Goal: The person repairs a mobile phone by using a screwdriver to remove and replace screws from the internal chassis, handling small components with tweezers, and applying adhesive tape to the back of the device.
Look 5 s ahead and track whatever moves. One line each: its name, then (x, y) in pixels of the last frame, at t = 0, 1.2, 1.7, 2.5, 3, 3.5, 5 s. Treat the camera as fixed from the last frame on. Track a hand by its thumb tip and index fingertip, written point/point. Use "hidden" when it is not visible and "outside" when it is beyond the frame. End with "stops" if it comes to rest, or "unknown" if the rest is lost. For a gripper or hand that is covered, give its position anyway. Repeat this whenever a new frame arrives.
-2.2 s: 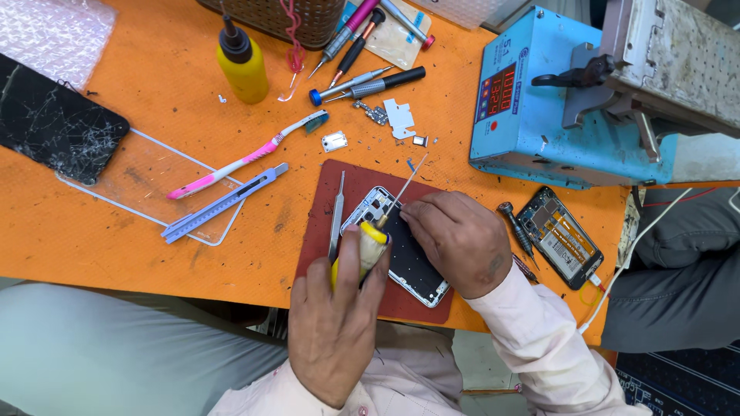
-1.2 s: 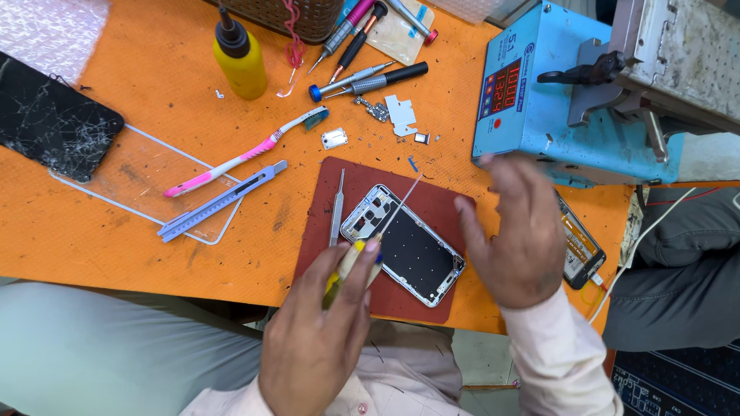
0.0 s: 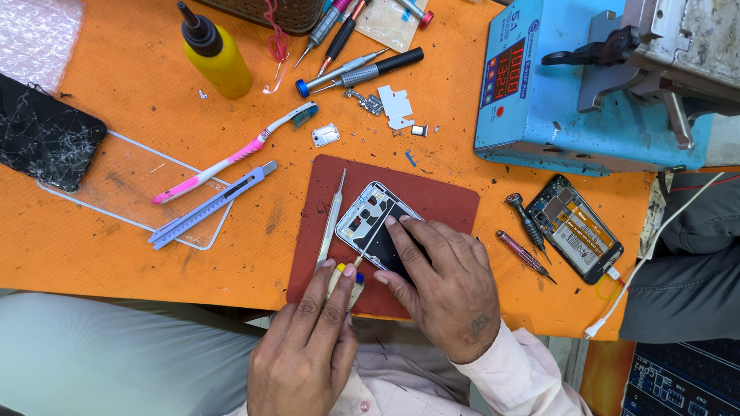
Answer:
yellow and blue rotary glue remover tool: (336, 296) (338, 297) (339, 299) (279, 280) (301, 299) (287, 269) (319, 283)
left hand: (344, 319)/(348, 270) (346, 320)/(344, 268) (347, 320)/(341, 270) (294, 297)/(291, 234) (317, 325)/(346, 262) (287, 293)/(315, 228) (317, 313)/(327, 261)
right hand: (377, 279)/(393, 223) (377, 275)/(390, 219) (377, 278)/(389, 219) (383, 273)/(392, 217) (449, 252)/(437, 232) (463, 220)/(489, 182) (357, 291)/(380, 212)

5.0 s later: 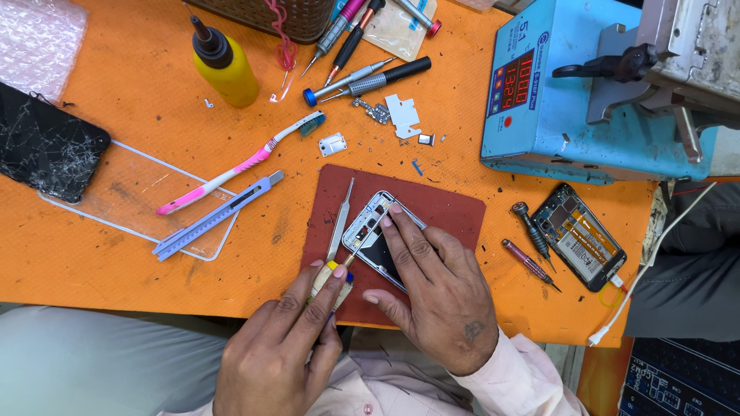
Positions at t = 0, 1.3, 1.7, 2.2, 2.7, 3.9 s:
yellow and blue rotary glue remover tool: (327, 291) (329, 293) (335, 294) (353, 266) (322, 302) (331, 301)
white phone chassis with black centre: (391, 248) (390, 248) (400, 255) (404, 256) (404, 256) (394, 243)
left hand: (325, 322)/(336, 270) (336, 323)/(334, 270) (336, 330)/(366, 275) (362, 311)/(370, 253) (348, 318)/(345, 266) (338, 321)/(333, 273)
right hand: (365, 299)/(389, 220) (369, 290)/(391, 220) (403, 211)/(397, 194) (402, 204)/(395, 176) (457, 196)/(445, 173) (361, 294)/(374, 223)

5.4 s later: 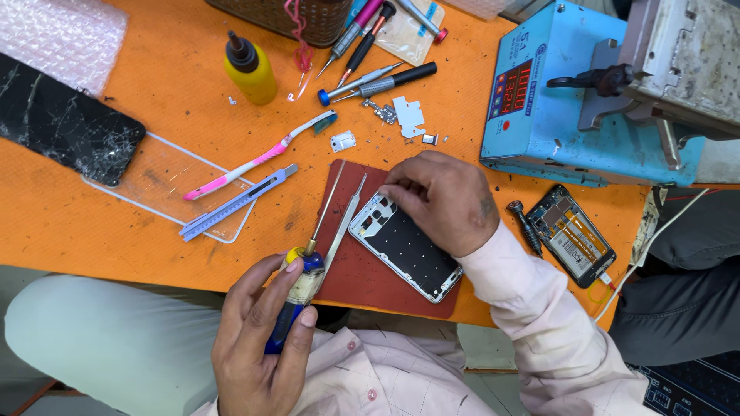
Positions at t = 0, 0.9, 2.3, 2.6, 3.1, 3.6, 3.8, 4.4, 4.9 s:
yellow and blue rotary glue remover tool: (294, 300) (357, 361) (365, 377) (357, 383) (348, 374) (355, 397) (364, 362) (379, 350) (390, 347)
left hand: (311, 310)/(295, 265) (352, 371)/(376, 317) (354, 390)/(379, 340) (353, 393)/(373, 342) (348, 383)/(362, 333) (359, 415)/(388, 361) (364, 380)/(390, 324) (380, 370)/(402, 310) (384, 367)/(408, 312)
right hand: (385, 194)/(393, 183) (482, 265)/(513, 232) (432, 309)/(481, 257) (435, 310)/(477, 264) (428, 328)/(439, 308) (468, 336)/(474, 330) (493, 292)/(503, 281) (443, 294)/(485, 252) (442, 295)/(485, 251)

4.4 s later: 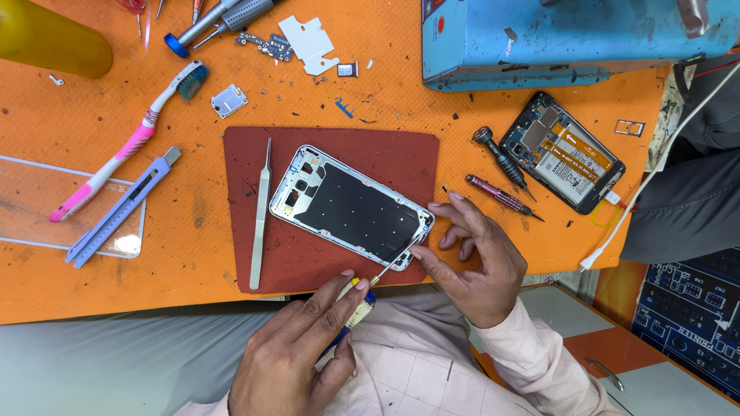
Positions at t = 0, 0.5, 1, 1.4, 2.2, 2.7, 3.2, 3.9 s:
yellow and blue rotary glue remover tool: (341, 330) (353, 325) (358, 323) (359, 320) (367, 318) (356, 324) (360, 322) (345, 327)
white phone chassis with black centre: (351, 208) (351, 207) (349, 208) (349, 208) (350, 207) (351, 208) (353, 206) (367, 204)
left hand: (348, 349)/(360, 283) (353, 344)/(367, 284) (353, 344)/(368, 289) (355, 340)/(370, 285) (365, 341)/(375, 285) (353, 336)/(363, 277) (358, 335)/(369, 277) (341, 327)/(345, 280)
right hand: (413, 252)/(453, 196) (412, 253)/(455, 194) (411, 253)/(454, 195) (410, 254)/(454, 194) (411, 253)/(455, 192) (408, 255)/(454, 192) (408, 243)/(459, 185) (443, 253)/(474, 211)

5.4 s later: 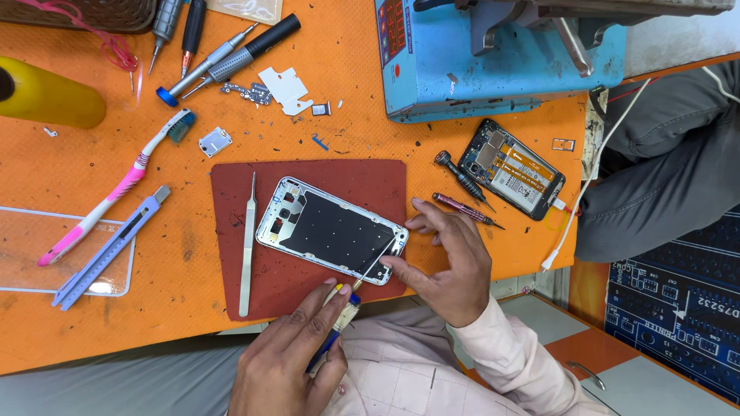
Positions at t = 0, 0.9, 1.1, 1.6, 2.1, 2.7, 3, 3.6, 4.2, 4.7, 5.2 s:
yellow and blue rotary glue remover tool: (328, 335) (328, 334) (322, 334) (237, 343) (156, 275) (149, 305) stops
white phone chassis with black centre: (332, 231) (333, 228) (336, 230) (338, 228) (338, 228) (321, 243) (320, 243) (306, 246) (317, 238) (338, 250) (370, 270)
left hand: (336, 348)/(344, 289) (335, 345)/(339, 286) (331, 343)/(333, 286) (254, 345)/(228, 302) (180, 290)/(159, 250) (292, 285)/(283, 247) (295, 295)/(291, 251) (254, 293)/(238, 274) (276, 303)/(271, 260) (304, 292)/(308, 254) (315, 342)/(315, 304)
right hand: (385, 263)/(417, 202) (390, 256)/(419, 198) (406, 234)/(423, 192) (409, 225)/(398, 221) (424, 199)/(436, 170) (283, 201)/(279, 171) (274, 191)/(273, 181) (373, 167)/(381, 168) (361, 283)/(383, 216) (362, 310)/(433, 215) (345, 306)/(378, 223)

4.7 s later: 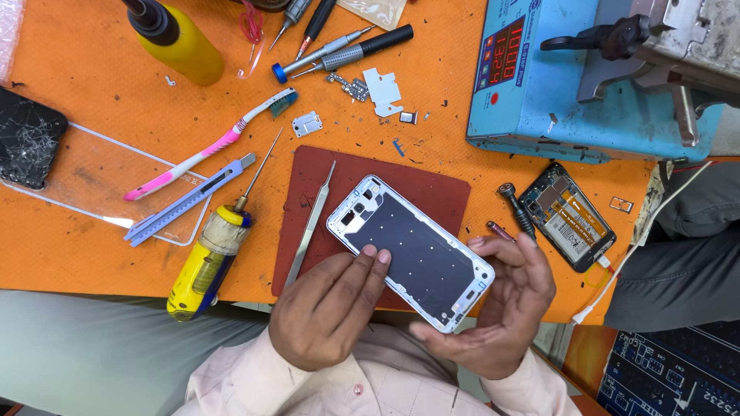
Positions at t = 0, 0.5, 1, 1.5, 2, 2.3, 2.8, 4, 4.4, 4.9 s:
white phone chassis with black centre: (410, 254) (434, 279) (434, 285) (433, 284) (435, 281) stops
silver tweezers: (310, 228) (310, 228) (313, 228) (292, 288) (299, 317) (299, 317) (334, 313) (326, 274) (327, 243) (329, 238)
left hand: (365, 286)/(381, 251) (367, 337)/(377, 301) (299, 268)/(285, 249) (325, 253)/(318, 235) (337, 283)/(329, 272) (340, 280)/(331, 271) (356, 267)/(355, 250) (364, 240)/(361, 228) (371, 224)/(368, 219) (370, 214)/(367, 214)
right hand: (413, 317)/(507, 241) (398, 308)/(446, 236) (398, 315)/(451, 244) (401, 313)/(451, 245) (403, 309)/(451, 245) (402, 309)/(452, 245) (402, 309)/(451, 246) (402, 310)/(448, 243) (403, 304)/(444, 243) (402, 304)/(444, 242)

